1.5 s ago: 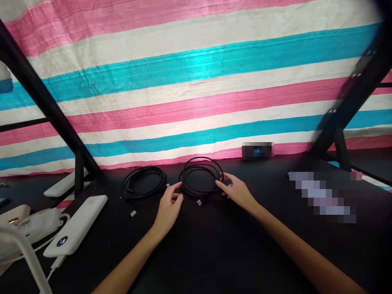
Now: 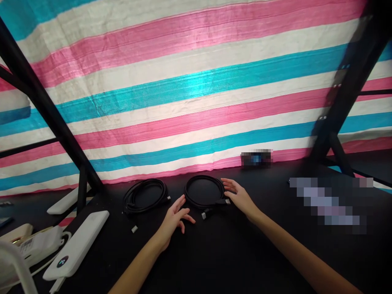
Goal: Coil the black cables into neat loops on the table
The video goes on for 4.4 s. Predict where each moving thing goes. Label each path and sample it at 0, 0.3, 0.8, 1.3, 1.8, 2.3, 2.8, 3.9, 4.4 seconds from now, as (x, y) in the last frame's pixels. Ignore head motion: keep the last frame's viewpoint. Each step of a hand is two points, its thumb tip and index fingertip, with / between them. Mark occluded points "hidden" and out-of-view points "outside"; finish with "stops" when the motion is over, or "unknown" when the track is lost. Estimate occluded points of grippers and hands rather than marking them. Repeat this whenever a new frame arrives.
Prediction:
black HDMI cable: (205, 193) (205, 193) (204, 192) (202, 191) (200, 190) (200, 188) stops
left hand: (190, 208)/(186, 192) (186, 207)/(184, 194) (185, 208)/(186, 195) (184, 208)/(185, 204) (184, 209)/(185, 207) (186, 212)/(188, 209) (186, 211)/(188, 210) (187, 211)/(189, 212) (187, 212)/(189, 213)
right hand: (226, 192)/(221, 180) (223, 190)/(221, 183) (216, 205)/(216, 189) (216, 207)/(212, 202) (211, 204)/(210, 197) (211, 200)/(210, 194) (209, 210)/(205, 208) (212, 203)/(208, 204) (209, 214)/(201, 209)

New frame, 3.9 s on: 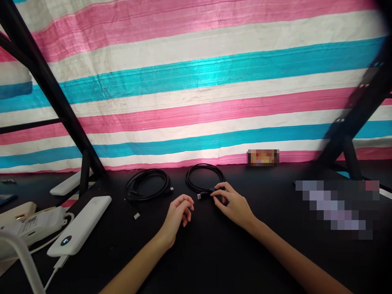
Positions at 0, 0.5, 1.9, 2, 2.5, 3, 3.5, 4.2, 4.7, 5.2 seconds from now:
black HDMI cable: (147, 185) (147, 185) (146, 184) (146, 183) (146, 184) (139, 173) (155, 184) (199, 191) (185, 188) (191, 194)
left hand: (192, 203)/(193, 204) (192, 204)/(194, 205) (163, 188)/(162, 187) (161, 185)/(160, 184) (162, 187)/(159, 185) (131, 176)/(136, 176) (178, 200)/(180, 193) (190, 204)/(196, 210) (121, 176)/(133, 181) (142, 175)/(153, 191)
right hand: (216, 198)/(212, 198) (212, 207)/(204, 203) (212, 209)/(207, 211) (212, 209)/(207, 211) (212, 209)/(206, 211) (212, 209)/(206, 212) (211, 198)/(201, 198) (214, 194)/(207, 192) (236, 175)/(227, 173) (235, 175)/(227, 175)

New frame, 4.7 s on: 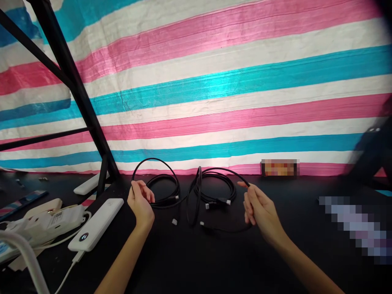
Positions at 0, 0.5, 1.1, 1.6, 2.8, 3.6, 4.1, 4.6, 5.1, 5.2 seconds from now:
black HDMI cable: (193, 196) (199, 203) (196, 207) (205, 203) (210, 215) (203, 184) (208, 190) (218, 197) (215, 208) (214, 209)
left hand: (135, 180)/(145, 185) (153, 181)/(162, 197) (185, 194)/(176, 182) (155, 181)/(160, 184) (185, 196)/(190, 199) (155, 178)/(157, 180) (169, 185)/(171, 187) (180, 189)/(189, 199) (188, 195)/(190, 207) (190, 197)/(193, 205)
right hand: (247, 187)/(237, 183) (245, 186)/(237, 186) (244, 189)/(236, 191) (269, 178)/(264, 181) (254, 184)/(246, 190) (290, 172)/(277, 179) (283, 174)/(272, 177) (276, 177)/(268, 174) (259, 181)/(250, 182) (253, 182)/(245, 184)

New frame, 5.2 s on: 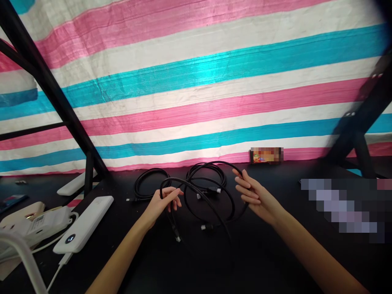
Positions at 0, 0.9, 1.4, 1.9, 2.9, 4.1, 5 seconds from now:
black HDMI cable: (204, 198) (177, 181) (177, 174) (204, 185) (207, 203) (215, 186) (214, 219)
left hand: (180, 189)/(183, 196) (142, 176)/(146, 177) (128, 173)/(129, 175) (155, 175)/(161, 181) (176, 186)/(178, 190) (196, 188)/(200, 193) (198, 201)/(202, 206)
right hand: (241, 170)/(233, 172) (215, 193)/(208, 191) (260, 163)/(252, 166) (276, 159)/(266, 163) (238, 173)/(222, 176) (242, 174)/(237, 177) (223, 185)/(220, 191)

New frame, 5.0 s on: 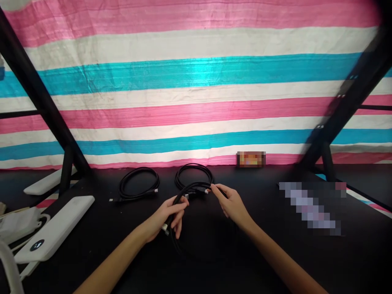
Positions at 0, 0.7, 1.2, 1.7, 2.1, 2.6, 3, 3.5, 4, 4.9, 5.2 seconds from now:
black HDMI cable: (201, 219) (198, 239) (183, 203) (189, 198) (195, 197) (192, 196) (193, 193) (189, 208) (190, 209) (197, 221) (199, 227)
left hand: (186, 201)/(189, 206) (186, 201)/(193, 205) (159, 185)/(161, 188) (172, 185)/(176, 195) (185, 202)/(189, 210) (188, 205)/(190, 206) (187, 200)/(186, 203) (171, 185)/(174, 189) (171, 188)/(173, 195) (181, 198)/(182, 193) (185, 202)/(187, 198)
right hand: (211, 186)/(208, 192) (199, 200)/(194, 201) (199, 204)/(195, 199) (206, 193)/(199, 191) (211, 189)/(205, 187) (199, 207)/(192, 212) (202, 210)/(192, 209) (206, 220)/(195, 219) (205, 211)/(195, 206) (207, 198)/(206, 186) (206, 196)/(202, 186)

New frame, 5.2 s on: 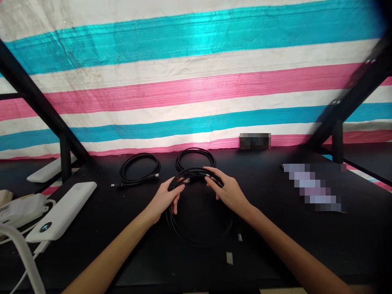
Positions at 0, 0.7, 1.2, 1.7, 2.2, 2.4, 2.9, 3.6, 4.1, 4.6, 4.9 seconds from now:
black HDMI cable: (200, 207) (202, 219) (202, 219) (204, 218) (201, 199) (202, 189) (204, 175) (195, 178) stops
left hand: (186, 185)/(188, 182) (185, 185)/(186, 178) (186, 186)/(187, 179) (185, 186)/(186, 179) (185, 183)/(187, 181) (184, 182)/(187, 184) (191, 187)/(194, 192) (185, 183)/(197, 187) (194, 197)/(200, 194) (194, 195)/(198, 193) (195, 195)/(196, 193)
right hand: (208, 179)/(204, 169) (208, 181)/(200, 174) (208, 181)/(203, 176) (206, 180)/(206, 182) (212, 169)/(220, 179) (218, 165)/(226, 176) (221, 163)/(230, 176) (209, 177)/(209, 189) (206, 177)/(207, 186) (204, 179)/(205, 181) (204, 183)/(204, 181)

